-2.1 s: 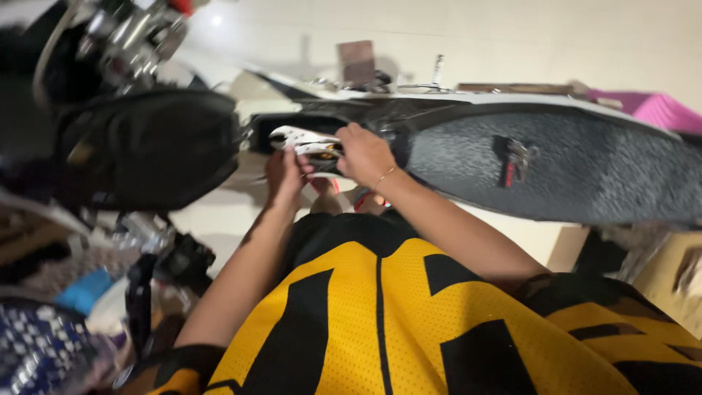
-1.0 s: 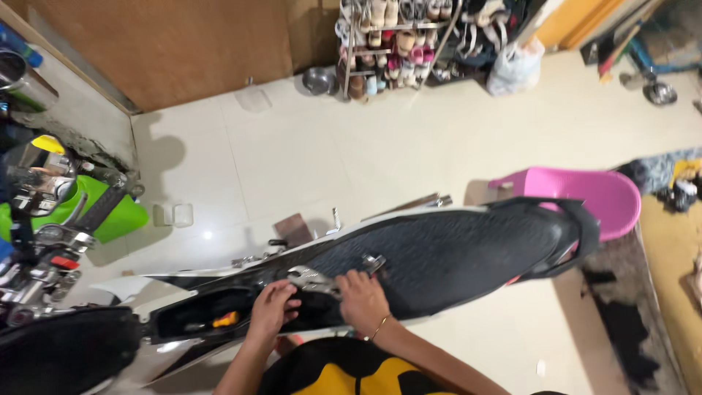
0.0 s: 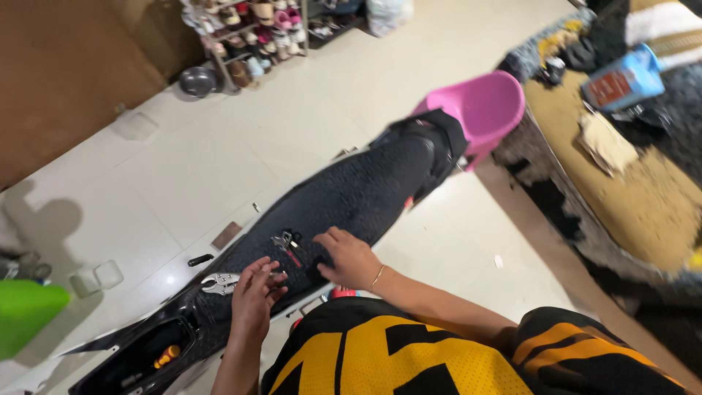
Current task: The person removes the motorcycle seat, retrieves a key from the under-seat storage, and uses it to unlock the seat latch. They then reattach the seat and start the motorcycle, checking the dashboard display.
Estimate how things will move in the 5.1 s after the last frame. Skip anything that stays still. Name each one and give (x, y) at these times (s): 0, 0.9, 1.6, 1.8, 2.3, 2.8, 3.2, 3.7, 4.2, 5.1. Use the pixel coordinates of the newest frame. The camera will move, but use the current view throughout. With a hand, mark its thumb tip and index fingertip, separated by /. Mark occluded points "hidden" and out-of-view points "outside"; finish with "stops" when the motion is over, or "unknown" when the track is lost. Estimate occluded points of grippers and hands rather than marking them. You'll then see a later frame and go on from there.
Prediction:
left hand: (265, 267)/(268, 259) (308, 297)/(314, 288) (368, 273)/(369, 267) (347, 287)/(348, 278) (255, 380)/(258, 366) outside outside outside outside outside
right hand: (321, 267)/(315, 240) (371, 293)/(370, 283) (415, 280)/(408, 275) (401, 284)/(393, 280) (314, 355)/(305, 354) outside outside outside outside outside

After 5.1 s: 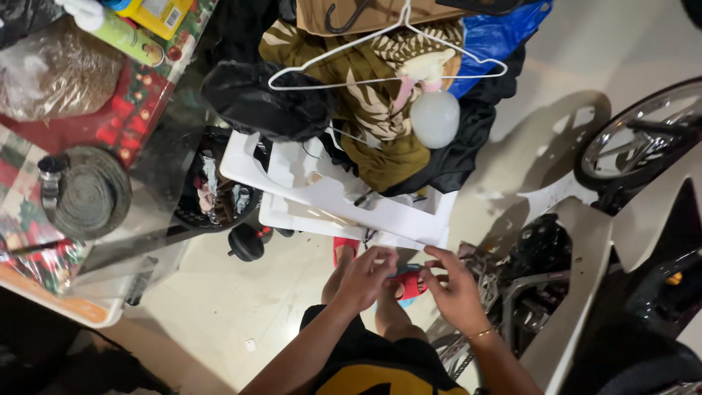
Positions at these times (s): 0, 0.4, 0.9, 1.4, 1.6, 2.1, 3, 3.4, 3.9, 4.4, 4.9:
Y-shaped socket wrench: hidden (359, 188) (396, 203) (395, 210) (395, 213) (394, 224) (451, 230) (445, 193) (458, 194) (441, 210) (442, 180)
white plastic bag with red print: hidden hidden hidden hidden hidden (340, 166) (373, 185) (383, 190) (361, 187) (358, 183) (330, 167)
left hand: (391, 259)/(393, 255) (365, 236)/(365, 230) (369, 200)/(369, 193) (369, 175)/(365, 177) (357, 177)/(358, 173) (362, 239)/(364, 230) (374, 193)/(383, 183) (368, 194)/(371, 186) (344, 175)/(345, 174) (361, 195)/(339, 177) (305, 155)/(305, 148)
right hand: (423, 273)/(425, 248) (401, 247)/(404, 228) (406, 224)/(408, 208) (413, 177)/(407, 167) (414, 175)/(407, 162) (399, 243)/(404, 223) (448, 238)/(448, 243) (444, 198)/(448, 209) (454, 200)/(453, 210) (437, 214)/(441, 222) (438, 183)/(440, 198)

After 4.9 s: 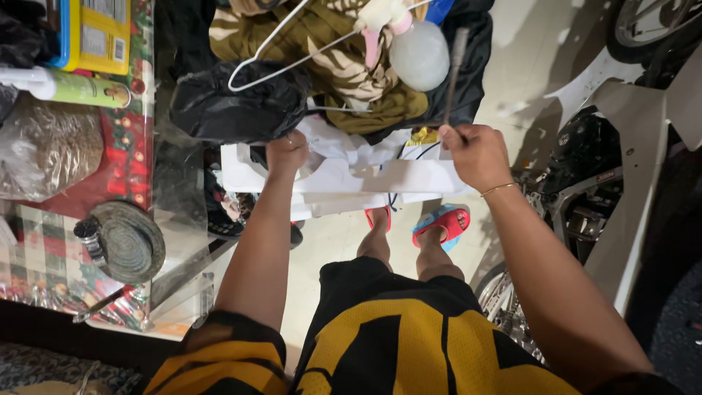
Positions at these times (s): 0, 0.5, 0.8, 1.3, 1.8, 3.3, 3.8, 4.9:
Y-shaped socket wrench: (445, 124) (447, 130) (453, 131) (449, 155) (432, 164) (434, 187) (381, 242) (306, 306)
white plastic bag with red print: (329, 143) (312, 144) (303, 155) (255, 175) (252, 200) (413, 111) stops
left hand: (300, 140)/(297, 133) (286, 151)/(272, 134) (259, 160)/(254, 134) (187, 197)/(185, 177) (172, 233)/(173, 221) (355, 210)/(352, 185) (348, 275)/(339, 264) (289, 346)/(287, 338)
right hand: (441, 130)/(448, 144) (443, 138)/(448, 153) (447, 139)/(453, 153) (446, 164)/(455, 169) (431, 175)/(442, 180) (438, 199)/(440, 207) (395, 242)/(398, 242) (375, 307)/(383, 299)

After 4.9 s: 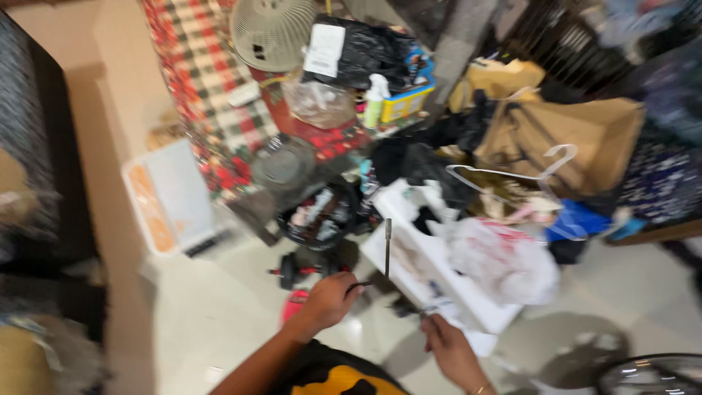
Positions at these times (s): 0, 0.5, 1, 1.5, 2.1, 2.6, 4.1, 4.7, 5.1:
Y-shaped socket wrench: (387, 280) (323, 199) (307, 172) (302, 166) (303, 169) hidden hidden hidden hidden
left hand: (360, 287)/(355, 285) (254, 214)/(248, 196) (239, 228)/(240, 221) (231, 227)/(232, 222) (252, 225)/(252, 223) (303, 246)/(304, 240) outside outside outside
right hand: (425, 323)/(424, 329) (333, 206)/(331, 222) (322, 183)/(317, 194) (321, 186)/(318, 195) (316, 200)/(335, 195) (377, 277)/(373, 293) outside outside outside

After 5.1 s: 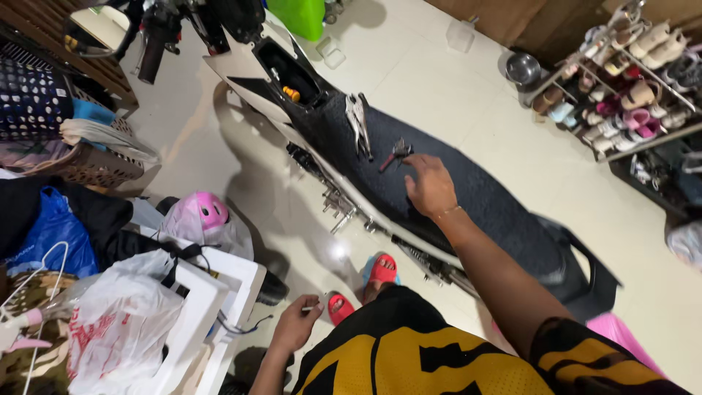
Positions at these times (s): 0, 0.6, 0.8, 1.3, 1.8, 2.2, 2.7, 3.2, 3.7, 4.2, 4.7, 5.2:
silver locking pliers: (359, 124) (356, 119) (358, 127) (289, 65) (285, 77) stops
bunch of keys with red tag: (397, 153) (397, 153) (397, 153) (397, 153) (397, 153) (397, 153) (399, 166) (406, 213) (424, 279) (412, 274) (407, 283) (437, 286)
left hand: (321, 304)/(316, 298) (327, 225)/(321, 220) (300, 216)/(296, 213) (252, 133)/(253, 134) (229, 147)/(231, 151) (259, 125)/(262, 127) (330, 146)/(333, 143) (409, 214)/(409, 205) (427, 284)/(435, 271) (418, 285)/(413, 282) (419, 266)/(410, 263) (459, 260)/(478, 245)
right hand: (407, 181)/(404, 163) (347, 139)/(370, 127) (349, 135)/(370, 131) (286, 77)/(300, 71) (280, 81)/(297, 73) (337, 74)/(338, 68) (401, 159)/(402, 145) (420, 217)/(419, 212) (449, 292)/(448, 282) (404, 295)/(428, 265) (410, 274)/(407, 270) (472, 284)/(465, 273)

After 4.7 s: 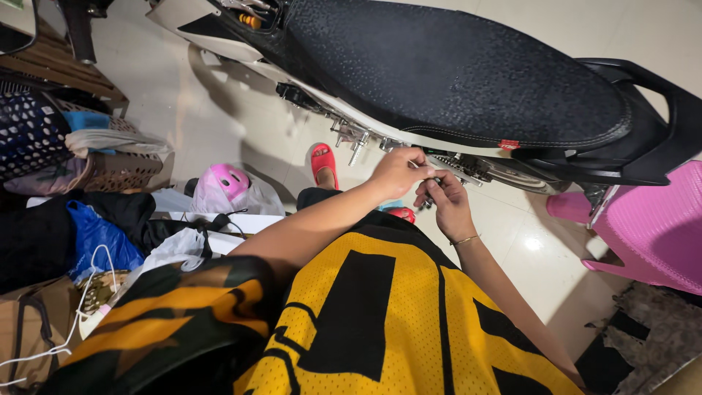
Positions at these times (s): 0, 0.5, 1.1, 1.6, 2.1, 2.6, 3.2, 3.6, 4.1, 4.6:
bunch of keys with red tag: (430, 192) (469, 187) (466, 190) (481, 186) (482, 179) (479, 189) (480, 199) (483, 191) (496, 183) hidden
black motorcycle seat: (455, 75) (455, 75) (455, 75) (455, 75) (455, 75) (455, 75) (444, 70) (455, 58) outside outside
left hand: (435, 170)/(425, 170) (481, 149)/(501, 123) (471, 140)/(515, 111) (473, 143)/(511, 114) (476, 140)/(515, 109) (473, 143)/(512, 111) (497, 148)/(517, 100) (516, 130)/(561, 79) outside unknown
right hand: (429, 182)/(425, 178) (507, 173)/(496, 163) (507, 171)/(493, 178) (498, 171)/(501, 165) (506, 182)/(500, 169) (497, 187)/(494, 177) (505, 183)/(491, 180) (506, 183)/(490, 178) (485, 181)/(491, 178) (425, 147)/(436, 138)

